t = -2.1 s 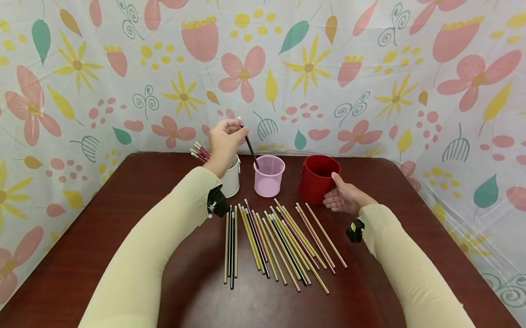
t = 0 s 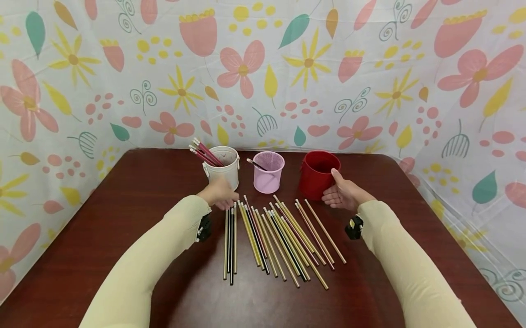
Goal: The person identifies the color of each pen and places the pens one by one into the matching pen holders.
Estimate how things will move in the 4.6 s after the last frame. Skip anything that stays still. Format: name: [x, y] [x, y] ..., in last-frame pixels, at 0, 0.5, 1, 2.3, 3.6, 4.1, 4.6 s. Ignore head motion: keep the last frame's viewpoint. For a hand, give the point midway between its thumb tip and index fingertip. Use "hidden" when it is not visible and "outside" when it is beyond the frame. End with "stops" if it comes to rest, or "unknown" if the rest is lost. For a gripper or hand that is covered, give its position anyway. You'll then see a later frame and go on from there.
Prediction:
black pencil: [228, 239] [228, 239] [229, 238] [238, 199] [252, 144] [264, 160] [252, 151]
left hand: [244, 199] [237, 219] [237, 221] [244, 186] [257, 145] [267, 159] [255, 153]

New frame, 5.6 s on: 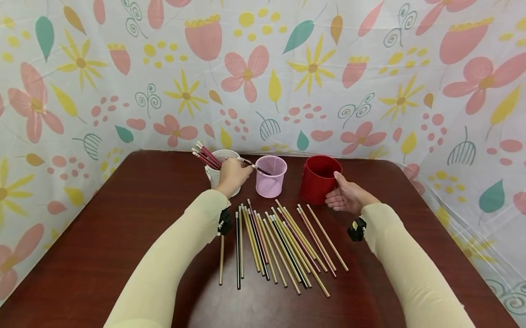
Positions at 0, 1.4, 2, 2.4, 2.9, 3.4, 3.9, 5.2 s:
black pencil: [238, 251] [238, 251] [238, 251] [237, 252] [235, 251] [235, 230] [237, 212] [244, 156]
left hand: [259, 169] [254, 190] [243, 222] [246, 225] [246, 225] [251, 210] [251, 191] [248, 148]

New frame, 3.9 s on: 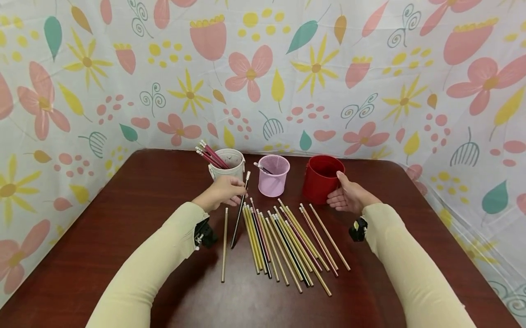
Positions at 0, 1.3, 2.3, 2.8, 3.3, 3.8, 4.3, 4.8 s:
black pencil: [240, 210] [248, 155] [264, 163] stops
left hand: [254, 190] [252, 147] [268, 159] [274, 167] [266, 165] [269, 168] [267, 170] [247, 204]

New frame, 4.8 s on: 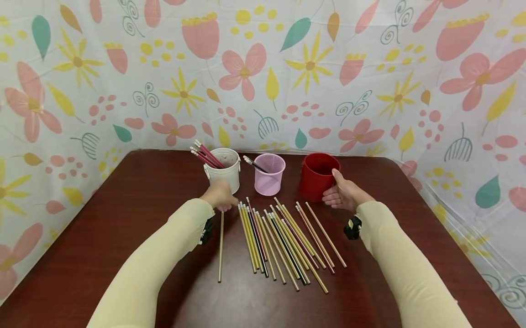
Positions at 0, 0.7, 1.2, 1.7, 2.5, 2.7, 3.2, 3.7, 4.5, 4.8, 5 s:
yellow pencil: [221, 245] [215, 245] [223, 225] [238, 207] [291, 151] [298, 156] [306, 162] [312, 167] stops
left hand: [243, 203] [232, 220] [244, 209] [254, 191] [295, 145] [303, 148] [311, 154] [314, 160] [270, 210] [263, 214] [262, 215]

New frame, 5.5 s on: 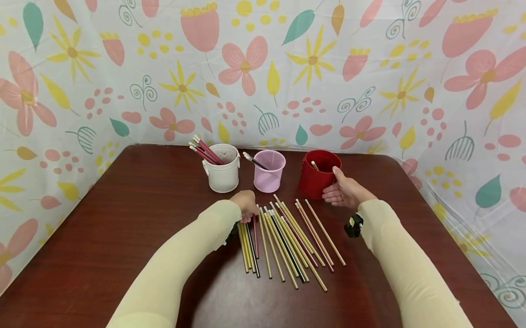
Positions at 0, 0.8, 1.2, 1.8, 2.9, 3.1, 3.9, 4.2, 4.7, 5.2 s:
red pencil: [255, 230] [247, 188] [227, 151] [199, 142] [207, 153] [207, 153] [207, 153] [207, 153] hidden hidden
yellow pencil: [242, 239] [242, 239] [242, 239] [242, 239] [242, 239] [242, 239] [242, 239] [240, 238] [226, 235] [243, 212]
left hand: [263, 214] [254, 188] [236, 154] [208, 145] [213, 157] [213, 159] [232, 198] [242, 217] [246, 216] [262, 196]

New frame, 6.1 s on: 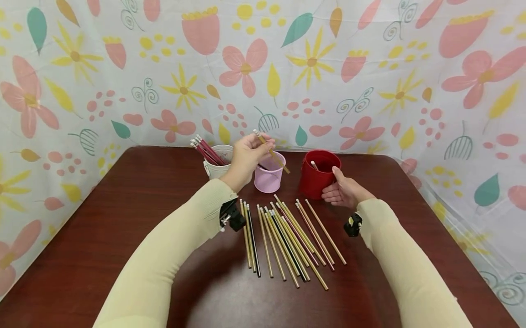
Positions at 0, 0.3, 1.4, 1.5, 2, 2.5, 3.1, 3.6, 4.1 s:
yellow pencil: [272, 151] [290, 150] [306, 159] [307, 159] [312, 166] stops
left hand: [282, 142] [298, 140] [313, 156] [313, 159] [319, 162] [307, 177] [273, 194] [284, 207] [289, 211]

